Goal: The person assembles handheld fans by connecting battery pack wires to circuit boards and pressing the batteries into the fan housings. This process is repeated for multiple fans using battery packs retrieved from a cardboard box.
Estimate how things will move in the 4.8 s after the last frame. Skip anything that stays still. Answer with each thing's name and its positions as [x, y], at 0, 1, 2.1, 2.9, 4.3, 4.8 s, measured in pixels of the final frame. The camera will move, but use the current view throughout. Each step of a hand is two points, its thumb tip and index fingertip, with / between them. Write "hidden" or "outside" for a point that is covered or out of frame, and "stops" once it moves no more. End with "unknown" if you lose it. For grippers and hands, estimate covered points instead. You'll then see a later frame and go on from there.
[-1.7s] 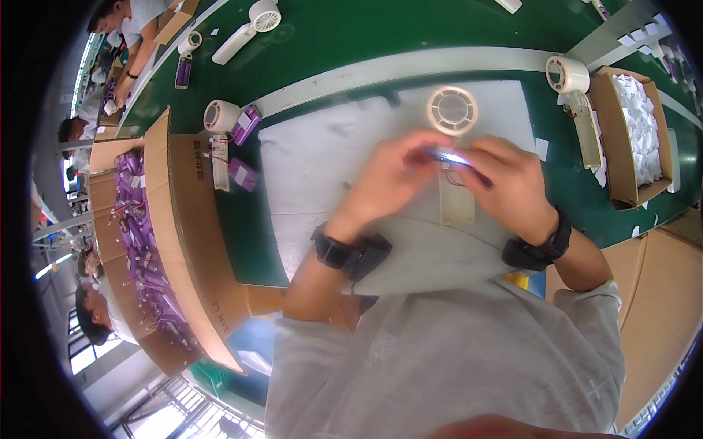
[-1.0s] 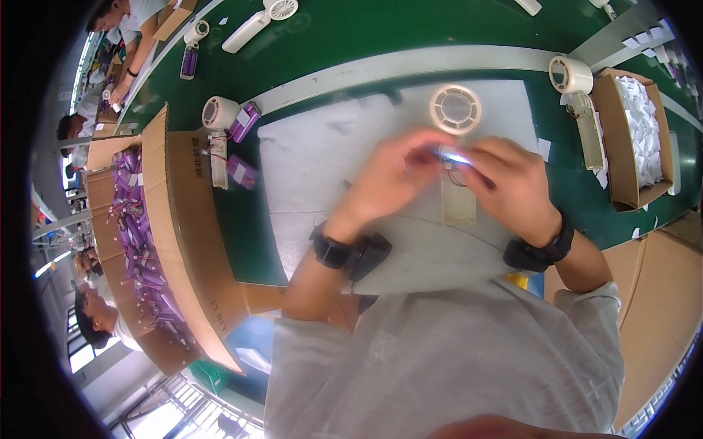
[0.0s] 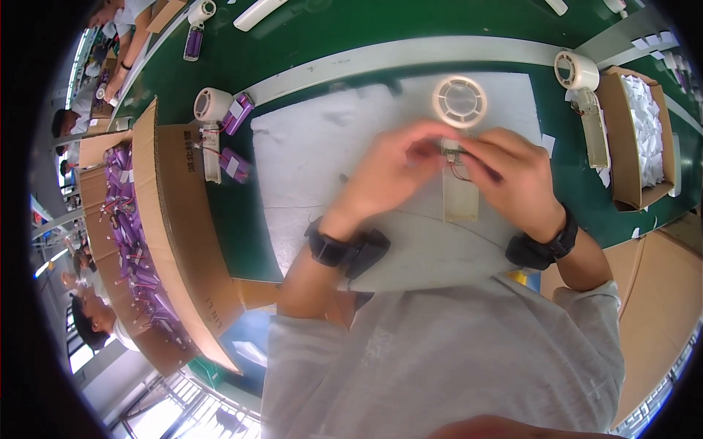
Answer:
white handheld fan housing: [460, 151] [462, 152] [461, 152] [455, 150] [433, 131] [435, 131]
purple battery pack: [491, 172] hidden [493, 165] [493, 175] [491, 160] [488, 157]
left hand: [439, 163]/[455, 137] [445, 151]/[449, 141] [440, 162]/[452, 139] [445, 155]/[458, 144] [428, 152]/[439, 122] [430, 151]/[439, 122]
right hand: [468, 158]/[465, 144] [479, 168]/[472, 159] [469, 160]/[476, 147] [481, 190]/[482, 159] [508, 204]/[456, 127] [507, 208]/[463, 120]

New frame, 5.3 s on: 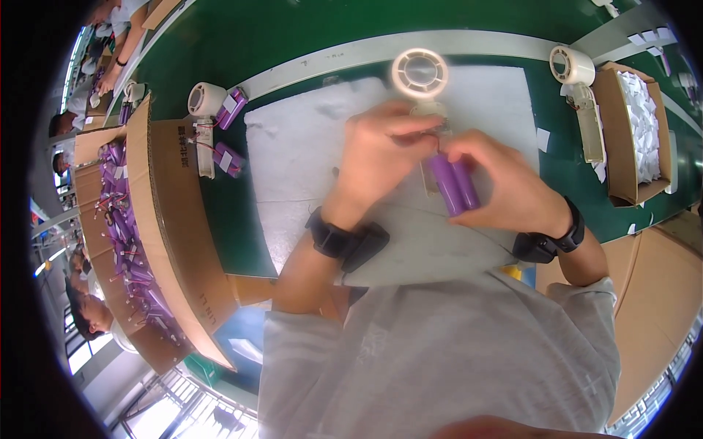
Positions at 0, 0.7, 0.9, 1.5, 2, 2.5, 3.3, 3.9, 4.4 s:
white handheld fan housing: [432, 125] [429, 126] [431, 127] [430, 127] [432, 121] [428, 122] [441, 136] [438, 144] outside
purple battery pack: [454, 182] [441, 175] [443, 178] [439, 173] [442, 165] [437, 163] [448, 182] [444, 186] outside
left hand: [421, 138]/[434, 115] [421, 138]/[439, 119] [421, 140]/[443, 115] [421, 138]/[444, 118] [421, 139]/[440, 119] [421, 142]/[441, 121] [444, 169]/[452, 131] [443, 169]/[454, 128] [364, 92]/[350, 58]
right hand: [457, 224]/[447, 158] [449, 205]/[442, 154] [452, 207]/[441, 157] [450, 200]/[441, 153] [455, 197]/[444, 157] [453, 193]/[454, 168] [445, 158]/[450, 140] [455, 198]/[449, 158] [447, 2]/outside

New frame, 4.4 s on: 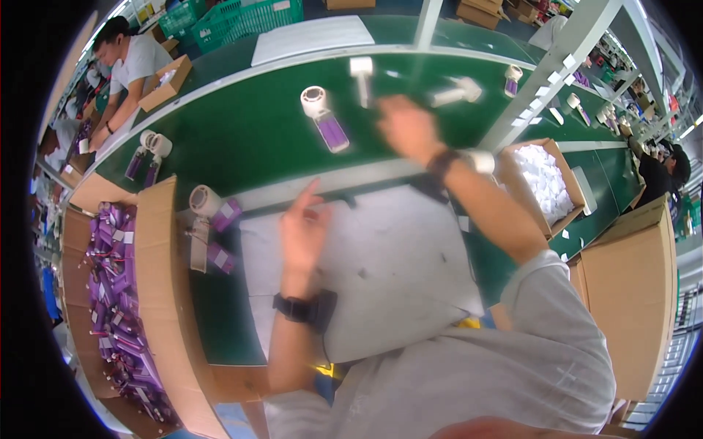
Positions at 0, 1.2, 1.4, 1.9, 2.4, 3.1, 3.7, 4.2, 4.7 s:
white handheld fan housing: hidden [549, 97] [549, 97] [549, 97] [556, 103] [514, 234] [388, 250] [387, 227] [385, 233]
purple battery pack: [226, 214] [226, 214] [226, 214] [226, 214] [226, 214] [232, 216] [411, 246] [417, 210] [426, 218]
left hand: [330, 208]/[320, 180] [308, 214]/[310, 204] [304, 209]/[306, 201] [258, 211]/[261, 229] [308, 237]/[308, 233] [223, 203]/[227, 211] [416, 238]/[418, 218] [500, 420]/[529, 398] [383, 255]/[378, 232]
right hand: [387, 131]/[386, 110] [488, 163]/[490, 127] [565, 149]/[569, 129] [552, 102]/[553, 101] [551, 108]/[549, 100] [531, 211]/[517, 184] [409, 228]/[409, 191] [395, 208]/[395, 199] [397, 227]/[397, 219]

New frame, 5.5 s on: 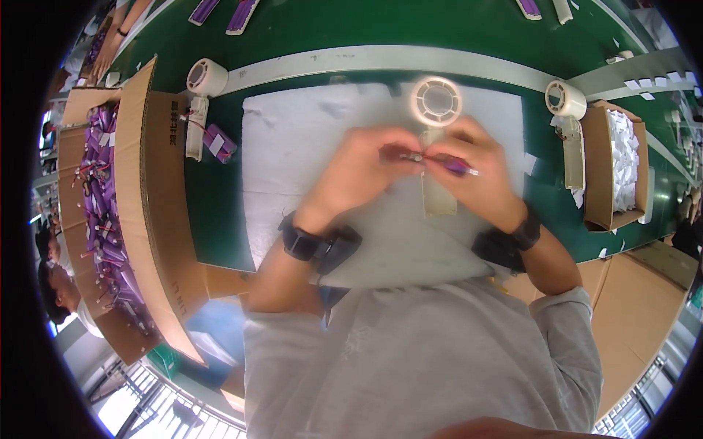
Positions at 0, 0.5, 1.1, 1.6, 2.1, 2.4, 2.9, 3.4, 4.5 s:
purple battery pack: [453, 166] [451, 171] [448, 180] [449, 175] [454, 176] [458, 176] [452, 177] [456, 176] hidden
left hand: [416, 171]/[415, 154] [416, 173]/[424, 159] [410, 174]/[431, 165] [417, 172]/[425, 156] [433, 167]/[426, 162] [423, 151]/[422, 156] [420, 165]/[429, 154] [415, 164]/[426, 138] [425, 168]/[426, 143]
right hand: [431, 163]/[432, 150] [433, 168]/[434, 159] [434, 173]/[436, 164] [450, 160]/[438, 142] [444, 164]/[426, 127] [437, 163]/[435, 148] [435, 164]/[431, 155] [436, 165]/[432, 156] [442, 161]/[443, 153]

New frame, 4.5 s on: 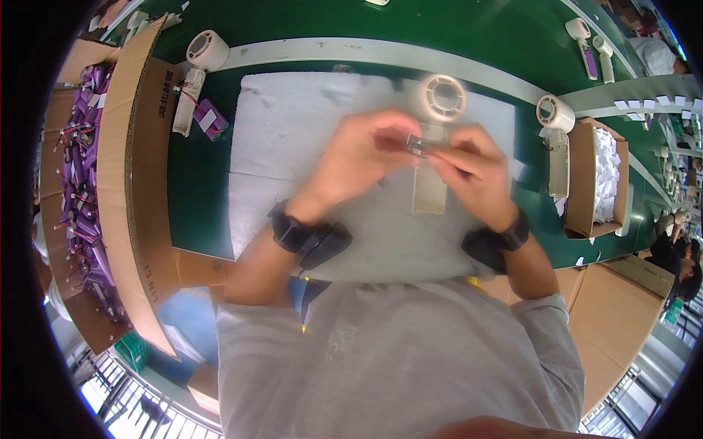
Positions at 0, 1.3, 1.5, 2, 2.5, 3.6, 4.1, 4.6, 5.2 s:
left hand: [414, 163]/[418, 139] [410, 160]/[427, 142] [409, 161]/[427, 145] [421, 164]/[430, 134] [422, 163]/[431, 134] [424, 165]/[436, 136] [425, 165]/[436, 138] unknown
right hand: [432, 158]/[433, 150] [429, 159]/[433, 133] [430, 158]/[433, 133] [436, 149]/[440, 138] [442, 158]/[443, 150] [441, 159]/[443, 147] unknown

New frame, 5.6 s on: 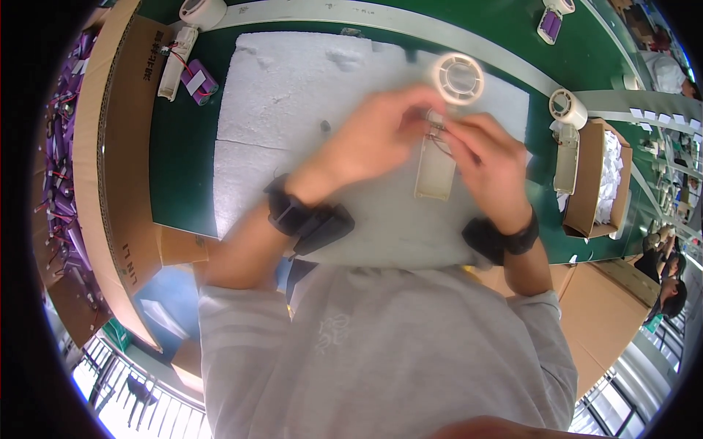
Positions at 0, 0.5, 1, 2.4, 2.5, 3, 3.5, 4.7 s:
white handheld fan housing: [444, 127] [447, 128] [442, 129] [422, 111] stops
purple battery pack: [475, 158] [479, 152] [468, 162] [460, 139] [458, 139] [466, 139] [464, 139] [435, 165]
left hand: [420, 126]/[438, 113] [423, 125]/[439, 114] [419, 131]/[456, 121] [398, 123]/[430, 109] [399, 123]/[430, 108] [405, 122]/[435, 109] [404, 122]/[435, 105] [415, 126]/[440, 104]
right hand: [446, 139]/[448, 125] [448, 131]/[454, 120] [445, 148]/[454, 130] [479, 156]/[482, 147] [479, 154]/[481, 147] [494, 151]/[492, 134] [454, 156]/[456, 118] [434, 199]/[434, 135]

